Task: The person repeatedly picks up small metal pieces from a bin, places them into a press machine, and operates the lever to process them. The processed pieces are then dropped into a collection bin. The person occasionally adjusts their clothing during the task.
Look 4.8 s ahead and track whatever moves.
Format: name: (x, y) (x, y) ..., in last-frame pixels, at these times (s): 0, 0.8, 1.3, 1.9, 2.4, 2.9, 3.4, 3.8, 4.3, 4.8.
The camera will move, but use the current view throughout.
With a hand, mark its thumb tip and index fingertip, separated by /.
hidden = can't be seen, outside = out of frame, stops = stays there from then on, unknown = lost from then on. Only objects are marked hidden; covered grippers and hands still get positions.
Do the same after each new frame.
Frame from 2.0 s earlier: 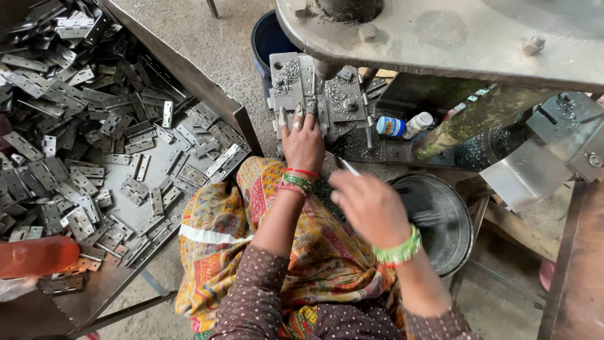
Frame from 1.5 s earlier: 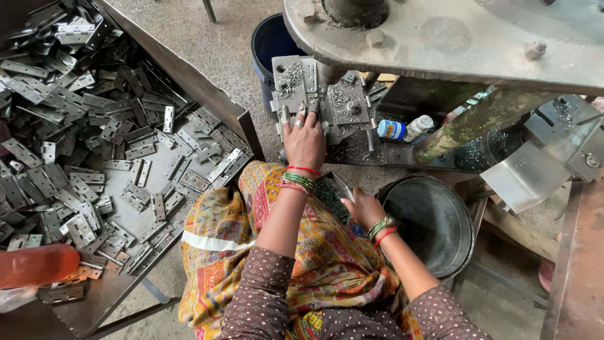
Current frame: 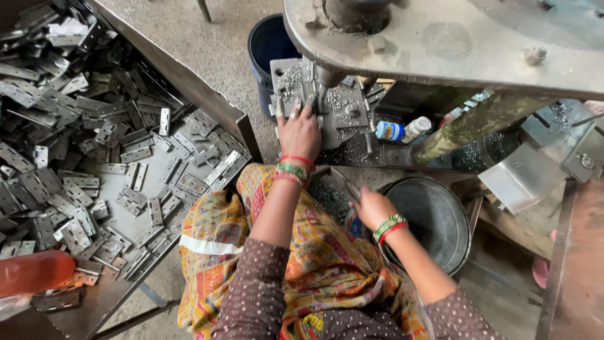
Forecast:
metal press lever: (353, 190) (355, 190) (356, 189) (357, 187) (352, 188) (355, 190) (352, 198) (351, 201) (370, 167) (383, 170)
small steel hinge: (311, 94) (315, 139) (319, 138) (315, 124) (315, 108) (315, 99) (315, 98) (314, 82) (322, 70) (322, 70)
left hand: (311, 123)/(313, 127) (327, 160)/(320, 147) (308, 145)/(307, 135) (329, 154)/(313, 138) (320, 132)/(318, 128) (318, 124)/(317, 123) (319, 129)/(318, 129) (317, 115)/(318, 115) (217, 138)/(201, 131) (177, 108)/(159, 99)
right hand: (349, 202)/(362, 196) (358, 180)/(370, 168) (360, 181)/(372, 168) (360, 182)/(371, 170) (356, 191)/(367, 178) (347, 205)/(364, 193) (347, 209)/(361, 203) (346, 204)/(357, 199) (371, 180)/(388, 175) (387, 185)/(404, 176)

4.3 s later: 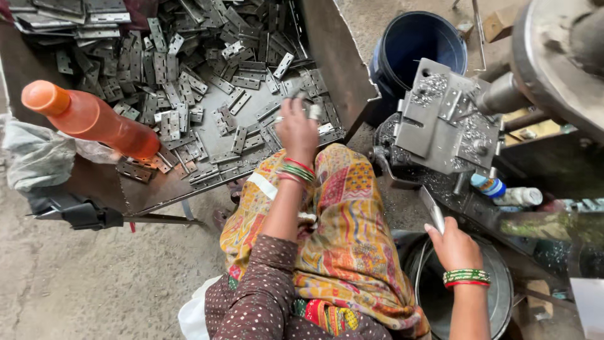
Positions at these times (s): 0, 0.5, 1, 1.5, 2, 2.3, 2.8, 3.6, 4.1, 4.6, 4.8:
metal press lever: (437, 215) (449, 229) (456, 237) (454, 235) (445, 230) (444, 228) (441, 229) (414, 225) (412, 225) (404, 230) (408, 230)
small steel hinge: (283, 65) (283, 65) (283, 65) (277, 37) (279, 70) (279, 70) (285, 68) (446, 165) (452, 143) (448, 147) (448, 148)
left hand: (310, 111)/(301, 97) (284, 63)/(275, 47) (284, 76)/(271, 55) (282, 70)/(273, 59) (279, 98)/(284, 90) (280, 97)/(283, 92) (275, 95)/(272, 77) (410, 191)/(413, 173) (415, 163)/(413, 159) stops
right hand: (428, 226)/(447, 231) (441, 240)/(462, 241) (445, 244)/(467, 246) (443, 241)/(466, 242) (435, 238)/(456, 240) (435, 237)/(457, 240) (432, 235)/(453, 240) (407, 234)/(423, 235) (403, 234)/(421, 235) (397, 235)/(412, 234) (397, 233)/(413, 234)

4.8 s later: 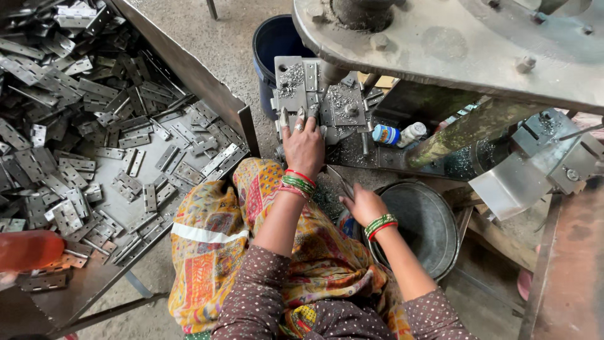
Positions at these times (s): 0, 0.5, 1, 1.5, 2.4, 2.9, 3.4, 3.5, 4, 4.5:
metal press lever: (348, 191) (347, 191) (344, 198) (341, 201) (347, 187) (350, 190) (343, 199) (342, 200) (342, 201) (345, 196)
small steel hinge: (313, 106) (313, 100) (311, 92) (311, 86) (315, 109) (321, 120) (314, 103) (313, 104) (315, 102) (314, 95)
left hand: (316, 134)/(315, 132) (316, 125)/(315, 124) (312, 119)/(313, 120) (310, 105)/(311, 109) (318, 130)/(316, 124) (323, 149)/(318, 130) (317, 129)/(315, 123) (317, 129)/(315, 126) (316, 131)/(315, 129) (315, 116)/(314, 118)
right hand: (340, 197)/(354, 192) (341, 200)/(355, 193) (337, 205)/(350, 199) (334, 209)/(345, 204) (353, 182)/(364, 172) (354, 182)/(362, 174) (335, 203)/(349, 193) (335, 208)/(348, 201) (336, 206)/(347, 201) (342, 205)/(352, 199)

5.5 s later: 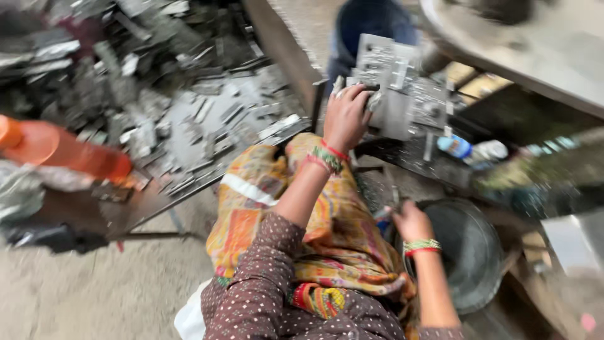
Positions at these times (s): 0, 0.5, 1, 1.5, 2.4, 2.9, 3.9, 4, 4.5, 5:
metal press lever: (395, 196) (416, 185) (417, 187) (417, 188) (416, 185) (401, 195) (385, 201) (385, 203) (387, 199) (393, 192)
small steel hinge: (188, 129) (188, 129) (188, 129) (188, 129) (192, 115) (326, 79) (386, 92) (388, 91) (389, 83) (388, 88)
left hand: (365, 108)/(366, 92) (228, 114)/(225, 100) (234, 115)/(220, 95) (235, 114)/(222, 101) (195, 127)/(180, 118) (322, 89)/(325, 70) (385, 116)/(384, 107) (386, 115)/(385, 107) (383, 106)/(383, 105) (381, 120)/(378, 120)
right hand: (384, 203)/(400, 202) (408, 188)/(422, 179) (409, 192)/(425, 185) (408, 192)/(423, 184) (408, 191)/(424, 183) (390, 202)/(404, 193) (380, 206)/(392, 207) (377, 205)/(390, 206) (380, 204)/(395, 200) (383, 200)/(403, 202)

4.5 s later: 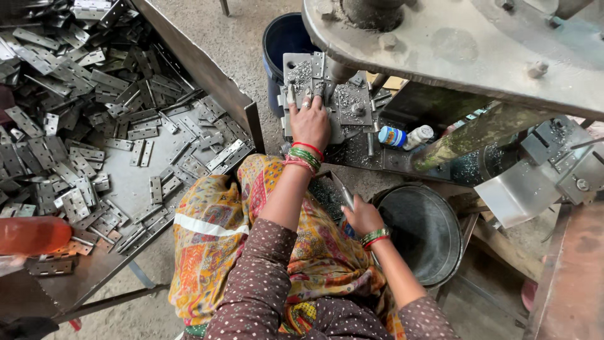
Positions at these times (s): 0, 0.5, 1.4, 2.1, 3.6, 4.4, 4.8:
small steel hinge: (319, 91) (320, 95) (319, 90) (319, 80) (322, 114) (319, 98) (319, 98)
left hand: (321, 112)/(321, 111) (322, 125)/(320, 125) (320, 121)/(320, 119) (320, 112)/(320, 112) (329, 138)/(325, 136) (322, 118)/(320, 119) (321, 125)/(320, 125)
right hand: (342, 202)/(355, 196) (344, 198)/(362, 195) (340, 205)/(352, 199) (339, 206)/(350, 203) (354, 185)/(364, 176) (342, 200)/(359, 192) (338, 206)/(352, 197)

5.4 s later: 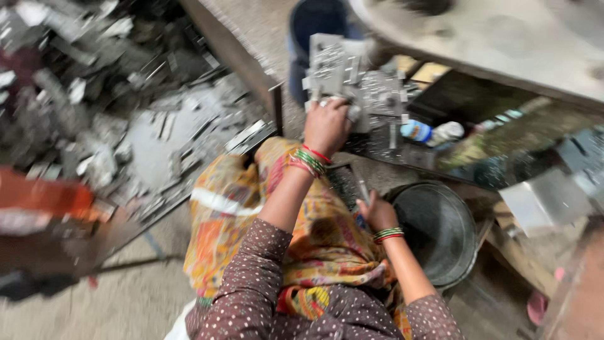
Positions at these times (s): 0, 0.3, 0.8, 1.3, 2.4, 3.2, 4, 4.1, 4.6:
metal press lever: (364, 192) (382, 171) (391, 173) (390, 173) (387, 193) (387, 193) (387, 193) (387, 193) (369, 183)
small steel hinge: (175, 167) (175, 167) (176, 153) (172, 154) (294, 188) (291, 188) (355, 118) (352, 112) (349, 89)
left hand: (350, 115)/(347, 111) (243, 141)/(237, 129) (182, 167)/(176, 158) (179, 164)/(168, 155) (289, 208)/(286, 190) (285, 215)/(287, 188) (354, 142)/(352, 132) (351, 140)/(348, 132) (346, 117)/(345, 114)
right hand: (354, 197)/(369, 192) (387, 170)/(395, 161) (402, 165)/(409, 160) (401, 166)/(408, 159) (305, 186)/(298, 185) (308, 184)/(302, 177) (357, 230)/(354, 220) (369, 225)/(371, 211) (362, 193)/(379, 191)

